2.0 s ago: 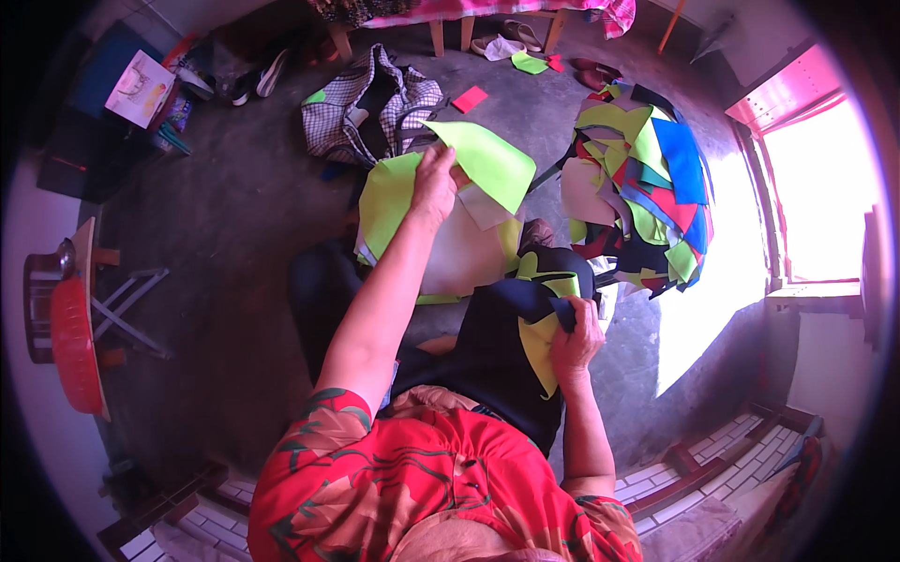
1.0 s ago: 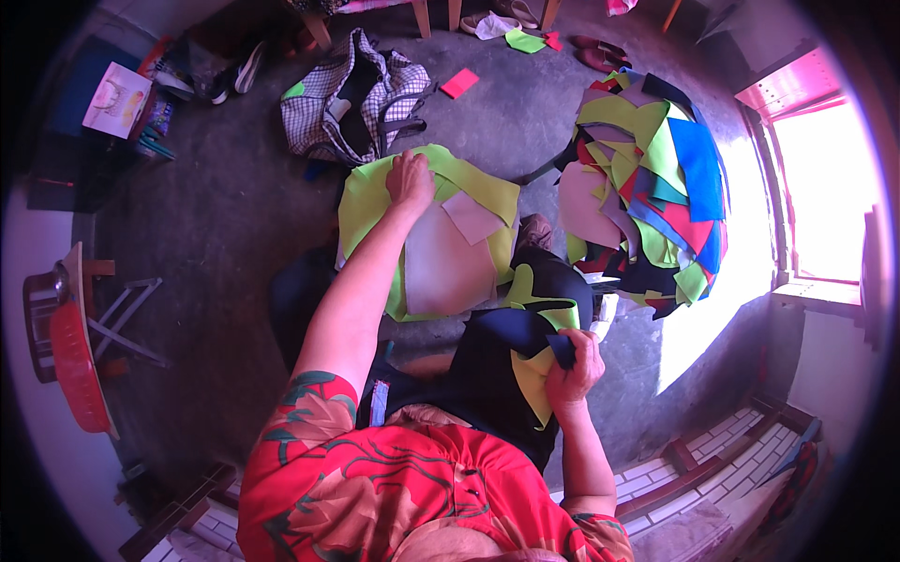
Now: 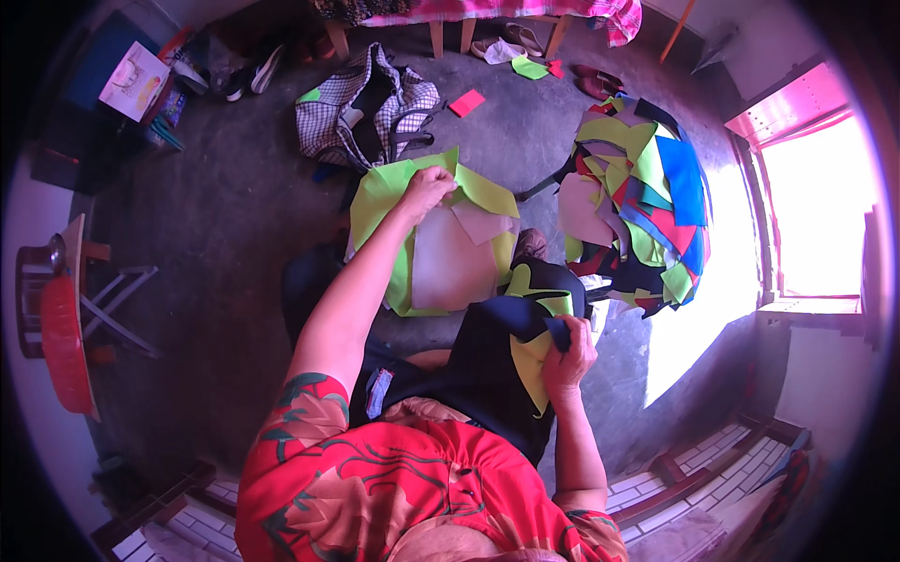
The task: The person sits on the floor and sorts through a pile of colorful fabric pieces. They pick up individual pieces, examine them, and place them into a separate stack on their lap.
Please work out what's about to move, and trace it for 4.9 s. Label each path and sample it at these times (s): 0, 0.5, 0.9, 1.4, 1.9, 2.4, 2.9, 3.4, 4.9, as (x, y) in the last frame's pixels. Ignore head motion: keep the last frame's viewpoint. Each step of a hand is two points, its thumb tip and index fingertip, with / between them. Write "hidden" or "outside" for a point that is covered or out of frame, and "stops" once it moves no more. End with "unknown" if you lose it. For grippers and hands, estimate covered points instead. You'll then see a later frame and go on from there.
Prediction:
small dark triangular fabric piece: (558, 333) (558, 333) (559, 332) (561, 331) (564, 330) (575, 329) (599, 339) (537, 350) (381, 251)
long navy fabric piece: (515, 316) (514, 316) (514, 314) (519, 312) (525, 313) (522, 312) (534, 306) (521, 328) (522, 298)
small pointed lime fabric piece: (530, 365) (531, 365) (531, 364) (530, 362) (530, 364) (534, 365) (542, 362) (526, 383) (519, 368)
large lime green fabric piece: (543, 295) (546, 296) (540, 297) (541, 302) (542, 307) (543, 307) (551, 304) (539, 320) (547, 316)
left hand: (455, 185)/(452, 186) (439, 198)/(435, 198) (424, 216)/(418, 200) (442, 239)/(438, 219) (507, 316)/(504, 297) (487, 301)/(486, 290) (497, 305)/(481, 265) (522, 354)/(535, 336) (370, 249)/(369, 249)
right hand: (562, 336)/(562, 318) (561, 339)/(562, 318) (562, 337)/(564, 317) (564, 334)/(565, 316) (563, 325)/(568, 312) (564, 316)/(569, 310) (595, 324)/(591, 319) (534, 347)/(545, 330) (549, 331)/(546, 326)

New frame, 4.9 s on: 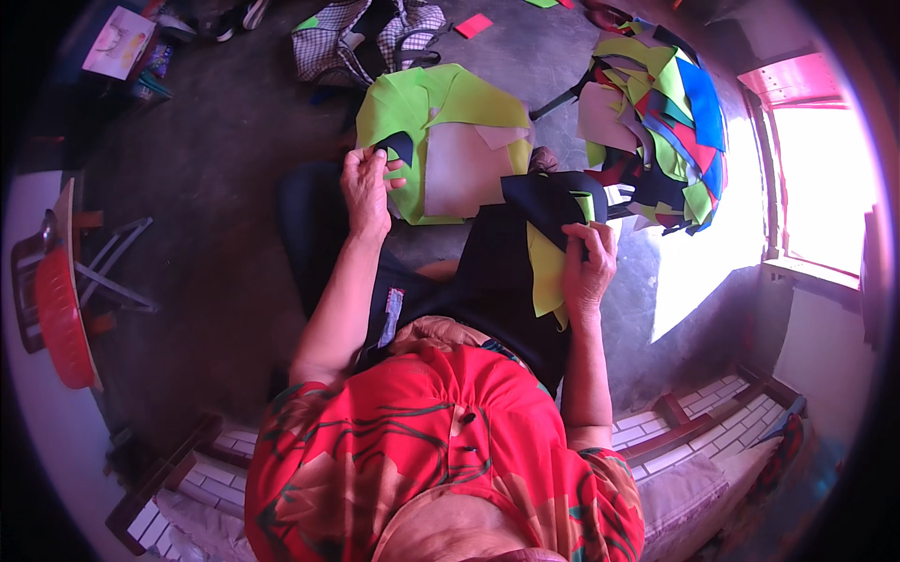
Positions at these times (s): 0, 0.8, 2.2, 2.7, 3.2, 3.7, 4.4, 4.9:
small dark triangular fabric piece: (395, 149) (433, 169) (415, 187) (425, 192) (406, 188) stops
long navy fabric piece: (546, 201) (542, 203) (545, 202) (545, 208) (558, 224) (551, 230) (546, 263) (544, 267)
large lime green fabric piece: (584, 205) (581, 205) (577, 205) (580, 205) (580, 205) (580, 205) (552, 229) (551, 230)
left hand: (382, 150)/(381, 151) (405, 172)/(405, 179) (395, 191)/(376, 190) (426, 179)/(411, 163) (542, 207)/(538, 190) (537, 215)/(537, 201) (511, 276)/(509, 265) (512, 279)/(508, 268)
right hand: (574, 238)/(571, 231) (579, 237)/(576, 230) (578, 236)/(575, 230) (574, 236)/(586, 218) (571, 242)/(591, 220) (566, 250)/(580, 229) (574, 253)/(578, 236) (576, 253)/(585, 235)

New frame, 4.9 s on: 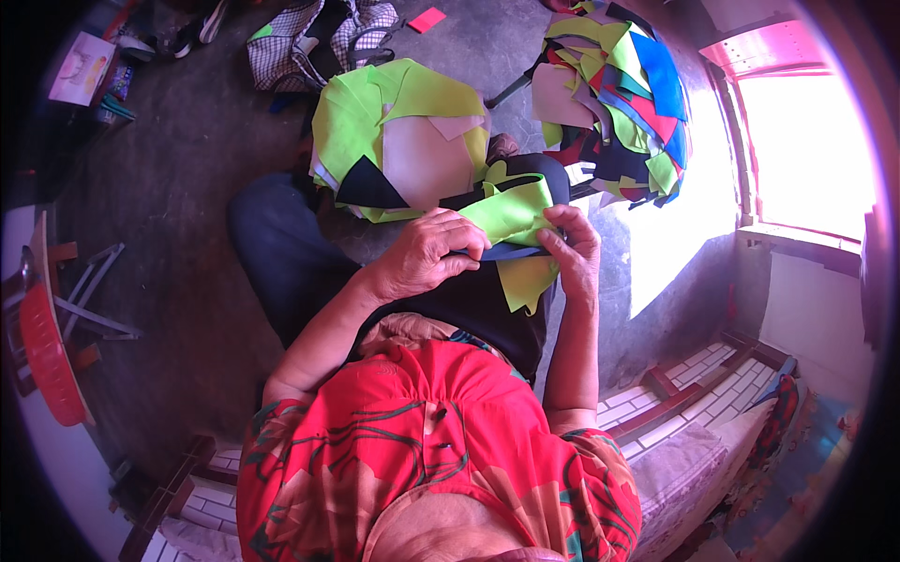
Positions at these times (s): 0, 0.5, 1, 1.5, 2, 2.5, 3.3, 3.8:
long navy fabric piece: (506, 251) (429, 210) (370, 139) (345, 78) (336, 110) (343, 122) (418, 39) (365, 85)
small pointed lime fabric piece: (526, 281) (465, 277) (374, 236) stops
large lime green fabric piece: (508, 212) (511, 210) (492, 216) (491, 216) (489, 215) (489, 213) (495, 215) hidden
left hand: (475, 267)/(469, 256) (366, 170)/(362, 165) (358, 78)/(352, 82) (312, 32)/(309, 37) (282, 76)/(275, 71) (288, 125)/(293, 111) (373, 28)/(390, 12) (324, 92)/(334, 76)

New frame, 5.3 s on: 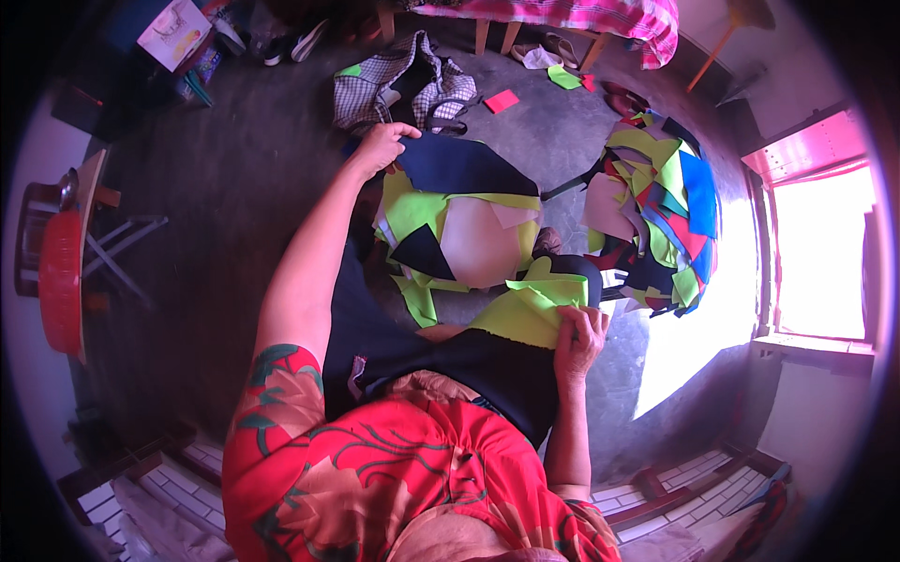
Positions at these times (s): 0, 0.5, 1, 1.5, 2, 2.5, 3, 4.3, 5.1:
small pointed lime fabric piece: (418, 299) (418, 299) (418, 299) (421, 304) (427, 309) (434, 313) (441, 318) (456, 225) (459, 224)
left hand: (401, 151)/(418, 139) (387, 172)/(391, 165) (396, 309)/(397, 300) (405, 315)/(404, 307) (412, 286)/(410, 286) (410, 275)/(407, 275) (474, 299)/(476, 298) (444, 224)/(439, 229) (455, 216)/(433, 203)
right hand: (570, 317)/(566, 312) (571, 318)/(566, 312) (572, 321)/(564, 313) (578, 331)/(572, 324) (574, 338)/(571, 324) (573, 336)/(568, 322) (571, 332)/(568, 319) (581, 322)/(577, 314) (581, 320)/(577, 314)

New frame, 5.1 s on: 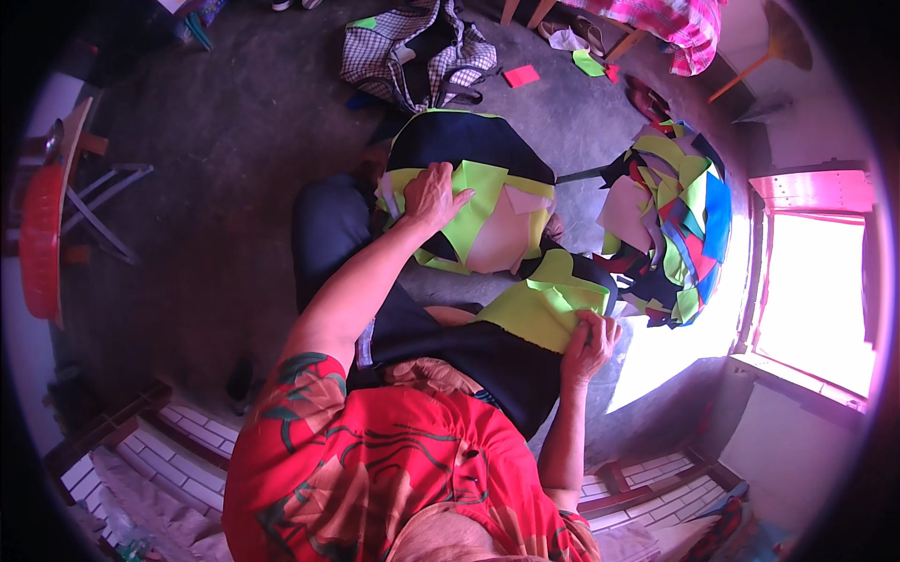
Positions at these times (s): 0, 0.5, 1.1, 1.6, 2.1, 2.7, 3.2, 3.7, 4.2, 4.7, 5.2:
small pointed lime fabric piece: (474, 205) (468, 202) (430, 185) (427, 186) (425, 189) (432, 185) (410, 179) stops
large lime green fabric piece: (547, 302) (546, 302) (541, 303) (539, 304) (539, 303) (543, 304) (551, 306) (563, 310) (548, 243) (494, 214) (486, 223)
left hand: (468, 193)/(446, 176) (451, 173)/(444, 172) (408, 168)/(405, 179) (394, 190)/(392, 194) (399, 194)/(379, 182) (431, 206)/(429, 182) (482, 300)/(493, 274) (489, 330)/(499, 316) (480, 207)/(486, 197) (429, 217)/(431, 218) (433, 251)/(434, 248)
right hand: (587, 323)/(583, 317) (587, 322)/(584, 316) (585, 320)/(581, 315) (584, 320)/(581, 314) (583, 320)/(584, 312) (561, 324)/(591, 307) (598, 323)/(606, 324) (625, 325)/(631, 322) (648, 266)/(654, 260) (564, 211)/(562, 204) (556, 231)/(553, 217)

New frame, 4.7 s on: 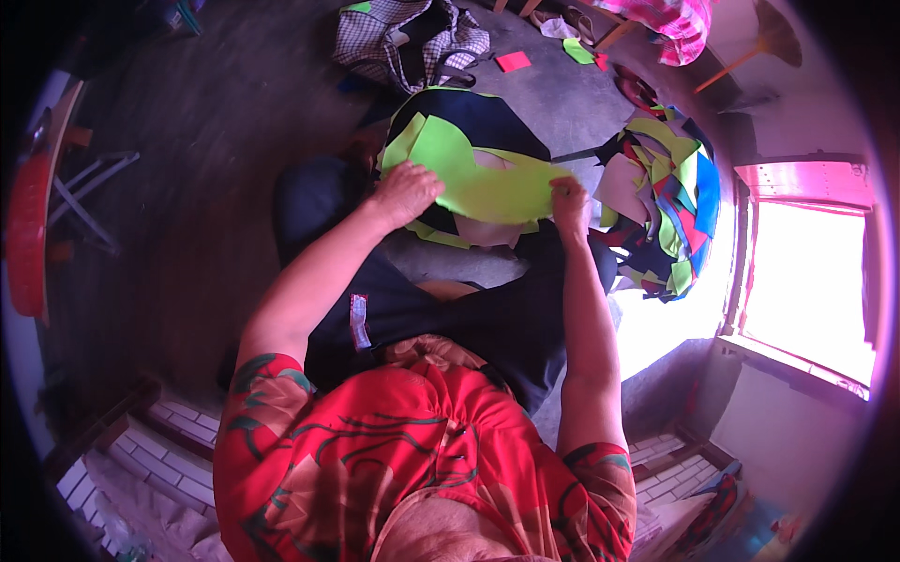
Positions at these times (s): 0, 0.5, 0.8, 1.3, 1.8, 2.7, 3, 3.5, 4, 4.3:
large lime green fabric piece: (492, 188) (482, 199) (475, 198) (469, 202) (486, 203) stops
left hand: (429, 191)/(430, 192) (430, 227)/(431, 224) (437, 242)/(437, 227) (441, 213)/(460, 187) stops
right hand: (560, 187)/(557, 180) (551, 207)/(548, 194) (534, 212)/(536, 199) (505, 217)/(521, 197) (558, 191)/(568, 176) (680, 194)/(700, 191) (672, 188)/(702, 191) (683, 183)/(693, 191) (690, 199)/(696, 193) (708, 211)/(713, 202)

